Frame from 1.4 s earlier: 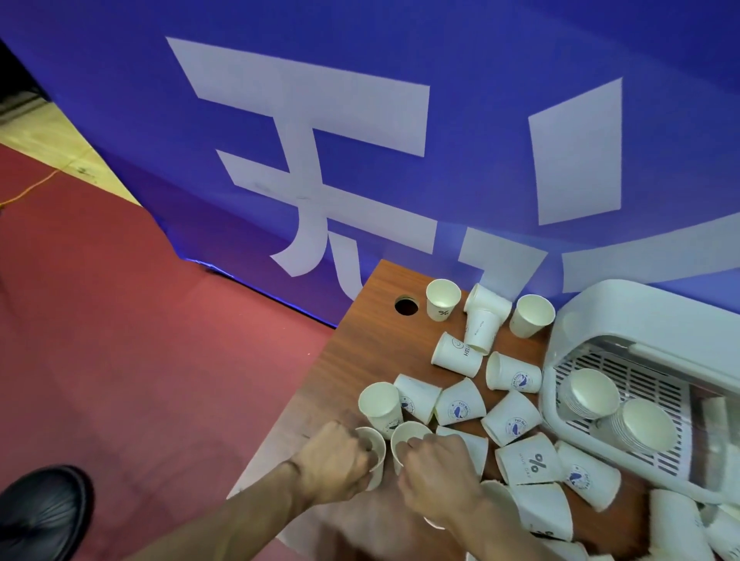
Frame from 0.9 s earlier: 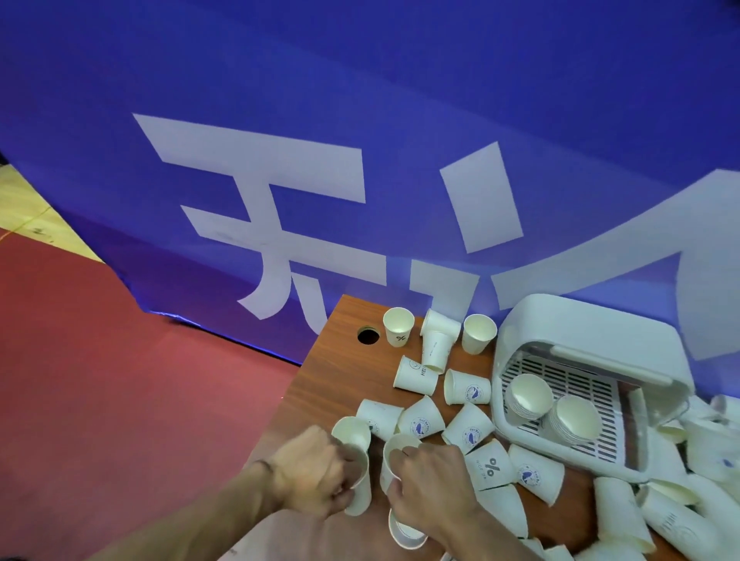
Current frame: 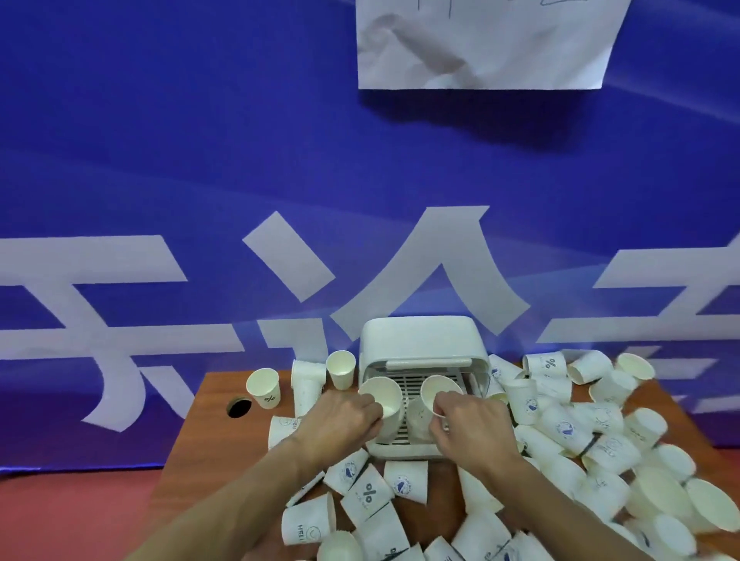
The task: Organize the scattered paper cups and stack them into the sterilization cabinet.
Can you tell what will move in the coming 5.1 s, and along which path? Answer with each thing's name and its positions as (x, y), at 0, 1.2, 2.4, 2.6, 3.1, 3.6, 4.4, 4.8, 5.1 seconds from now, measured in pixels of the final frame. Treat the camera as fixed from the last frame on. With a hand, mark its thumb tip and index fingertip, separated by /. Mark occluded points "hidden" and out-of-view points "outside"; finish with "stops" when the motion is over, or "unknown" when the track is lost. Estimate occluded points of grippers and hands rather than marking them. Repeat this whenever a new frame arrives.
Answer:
white paper cup: (441, 400) (424, 414) (426, 410) (426, 410) (426, 410) (426, 410) (426, 410) (426, 410) hidden
paper cup with percent sign: (265, 387) (265, 387) (265, 387) (265, 387) (265, 387) (253, 389) (286, 386) (342, 405) (379, 401)
HELLO paper cup: (283, 433) (283, 433) (283, 433) (283, 433) (283, 433) (283, 433) (320, 417) (384, 420) (431, 403)
left hand: (377, 421)/(365, 426) (376, 424)/(372, 427) (282, 448)/(279, 449) (212, 472)/(209, 470) (226, 414)/(237, 398) (236, 409)/(245, 403) (276, 410)/(270, 411) (340, 426)/(331, 430) (380, 415)/(369, 425)
right hand: (444, 426)/(450, 426) (442, 442)/(438, 440) (359, 459)/(345, 456) (310, 449)/(302, 449) (280, 421)/(268, 426) (315, 438)/(297, 446) (331, 438)/(329, 439) (393, 440)/(394, 442) (443, 427)/(441, 426)

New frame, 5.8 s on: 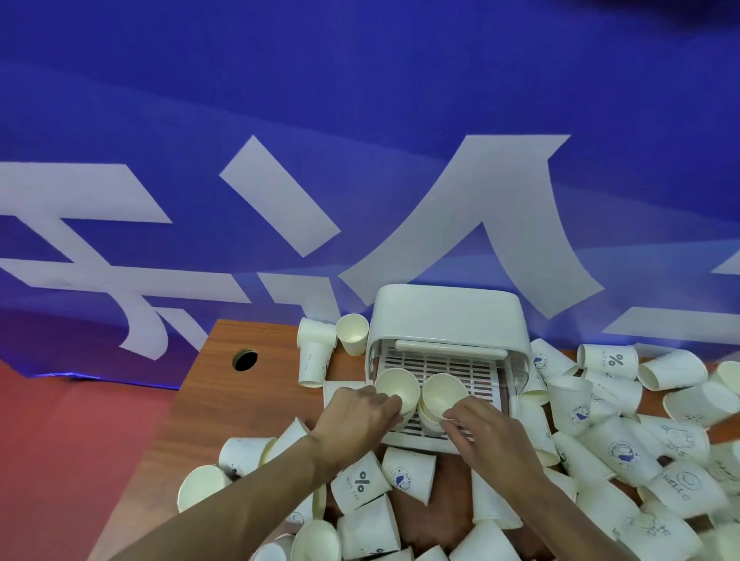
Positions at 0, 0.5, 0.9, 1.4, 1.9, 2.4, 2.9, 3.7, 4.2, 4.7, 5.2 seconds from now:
white paper cup: (203, 489) (203, 489) (203, 489) (208, 481) (200, 462) (270, 319) (425, 323) (392, 391) (396, 389) hidden hidden
paper cup with blue logo: (289, 441) (289, 441) (289, 441) (289, 441) (294, 435) (347, 334) (486, 334) (442, 396) (436, 392) (437, 399) (437, 399)
paper cup with blue logo: (246, 455) (246, 455) (246, 455) (246, 455) (246, 455) (246, 455) (246, 455) (246, 455) (246, 455) (246, 455) (243, 346)
left hand: (394, 420)/(383, 421) (392, 411)/(393, 404) (306, 450)/(300, 446) (208, 490)/(194, 497) (191, 484)/(202, 483) (254, 342)/(242, 359) (409, 323)/(400, 331) (371, 423)/(370, 426) (374, 405)/(384, 410) (293, 364)/(288, 366) (212, 344)/(213, 329)
right hand: (446, 429)/(448, 424) (444, 442)/(440, 433) (349, 468)/(335, 459) (289, 438)/(297, 412) (297, 425)/(291, 422) (356, 336)/(354, 333) (508, 342)/(493, 332) (446, 420)/(439, 414) (432, 403)/(430, 406) (332, 377)/(334, 382) (284, 340)/(284, 336)

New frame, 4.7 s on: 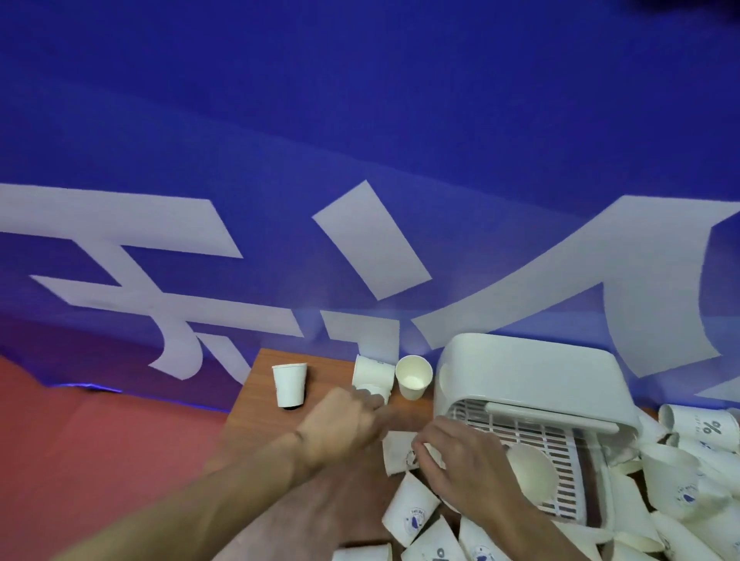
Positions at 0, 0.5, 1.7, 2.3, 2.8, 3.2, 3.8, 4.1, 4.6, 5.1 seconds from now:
paper cup with blue logo: (289, 384) (290, 382) (312, 376) (426, 456) (468, 443) (479, 440) (472, 450) (475, 453) (485, 442) (485, 442)
white paper cup with dark print: (373, 374) (369, 367) (353, 368) (477, 480) (571, 460) (541, 465) (524, 461) (526, 464) stops
paper cup with blue logo: (364, 418) (364, 418) (364, 418) (364, 418) (364, 418) (364, 418) (364, 418) (364, 418) (364, 418) (321, 425)
left hand: (373, 424)/(370, 427) (269, 385)/(269, 368) (301, 385)/(294, 388) (424, 504)/(405, 515) (480, 487)/(463, 489) (489, 475)/(476, 478) (478, 477)/(474, 476) (469, 474)/(470, 458) (319, 415)/(311, 385) (324, 414)/(324, 395)
right hand: (421, 445)/(422, 450) (348, 386)/(345, 379) (354, 389)/(347, 381) (483, 540)/(489, 541) (595, 515)/(598, 513) (558, 514)/(561, 507) (530, 490)/(528, 493) (525, 490)/(524, 482) (389, 412)/(393, 411) (408, 393)/(405, 387)

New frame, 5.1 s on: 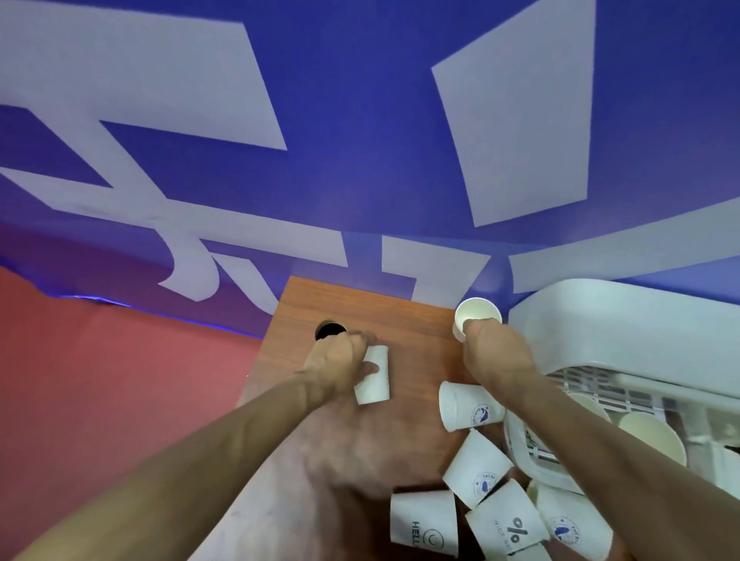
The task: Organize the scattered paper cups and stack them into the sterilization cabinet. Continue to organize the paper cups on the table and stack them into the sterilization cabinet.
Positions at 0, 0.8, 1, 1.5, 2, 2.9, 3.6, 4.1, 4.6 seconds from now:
paper cup with blue logo: (372, 374) (475, 400) (568, 464) outside outside (648, 476) (621, 443) (636, 421) (628, 398)
HELLO paper cup: (476, 319) (502, 353) (559, 384) outside outside (638, 440) (628, 423) (618, 396) (610, 385)
stack of paper cups: (584, 413) (584, 413) (584, 413) (584, 413) (584, 413) (584, 413) (569, 425) (581, 397) (574, 380)
stack of paper cups: (649, 441) (649, 441) (649, 441) (649, 441) (649, 441) (649, 441) (628, 439) (623, 407) (615, 394)
left hand: (375, 361)/(373, 338) (455, 381)/(438, 372) (509, 422)/(489, 409) (663, 494)/(630, 480) (630, 475)/(608, 469) (595, 456)/(575, 448) (558, 449)/(562, 440) (553, 409)/(585, 396) (576, 399)/(573, 379)
right hand: (478, 343)/(471, 335) (511, 366)/(509, 356) (587, 410)/(580, 403) outside outside (659, 478)/(638, 468) (636, 474)/(644, 460) (647, 414)/(641, 393) (637, 401)/(633, 383)

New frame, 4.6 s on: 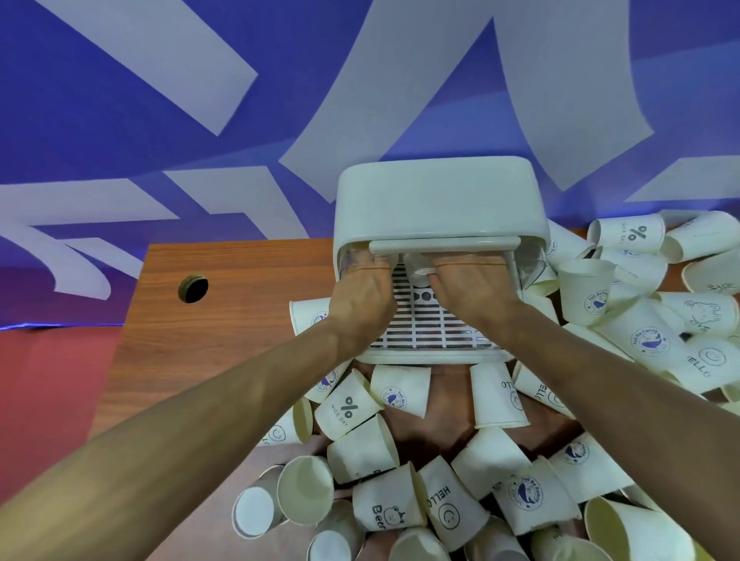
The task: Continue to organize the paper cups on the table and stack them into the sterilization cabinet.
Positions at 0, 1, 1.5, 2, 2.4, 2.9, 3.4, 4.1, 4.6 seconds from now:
HELLO paper cup: (288, 425) (288, 425) (278, 415) (266, 403) (244, 411) (245, 404) (263, 354) (376, 306) (380, 310)
paper cup with percent sign: (348, 405) (348, 405) (348, 405) (338, 411) (334, 383) (321, 384) (368, 345) (432, 308) (431, 304)
right hand: (438, 271)/(433, 256) (375, 417)/(360, 408) (335, 398)/(346, 370) (326, 399)/(322, 366) (370, 453)/(333, 430) (361, 447)/(336, 437) (376, 386)/(376, 388) (462, 350)/(451, 351) (442, 343)/(435, 322)

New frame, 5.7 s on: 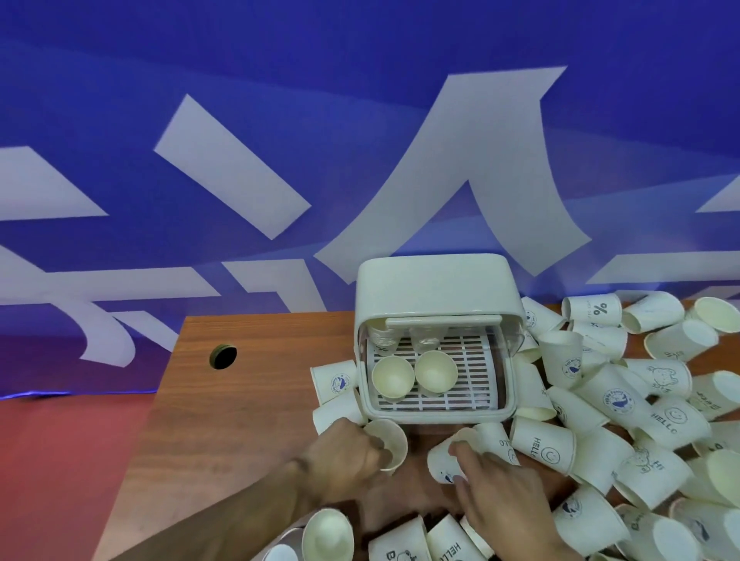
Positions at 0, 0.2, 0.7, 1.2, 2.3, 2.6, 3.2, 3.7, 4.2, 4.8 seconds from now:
paper cup with percent sign: (385, 444) (384, 458) (397, 431) (393, 373) (392, 376) (400, 369) (408, 373) (408, 373) (408, 373) hidden
paper cup with blue logo: (452, 458) (458, 458) (452, 447) (462, 379) (435, 381) (438, 367) (443, 366) (443, 366) (443, 366) hidden
paper cup with blue logo: (562, 357) (562, 357) (562, 357) (562, 357) (562, 357) (562, 357) (562, 357) (569, 348) (571, 345) (437, 362)
paper cup with blue logo: (614, 398) (614, 398) (614, 398) (614, 398) (614, 398) (614, 398) (614, 398) (606, 348) (620, 359) (495, 378)
left hand: (384, 469)/(366, 465) (368, 480)/(363, 480) (377, 458)/(370, 461) (382, 402)/(373, 410) (377, 392)/(376, 398) (412, 387)/(400, 386) (580, 366)/(578, 351) (581, 346)/(571, 335) (582, 352)/(571, 353) (442, 386)/(423, 394)
right hand: (459, 500)/(453, 461) (487, 519)/(467, 481) (467, 505)/(468, 493) (469, 408)/(467, 409) (445, 433)/(445, 423) (442, 398)/(435, 378) (620, 388)/(599, 372) (615, 398)/(593, 379) (629, 392)/(618, 383) (513, 406)/(507, 403)

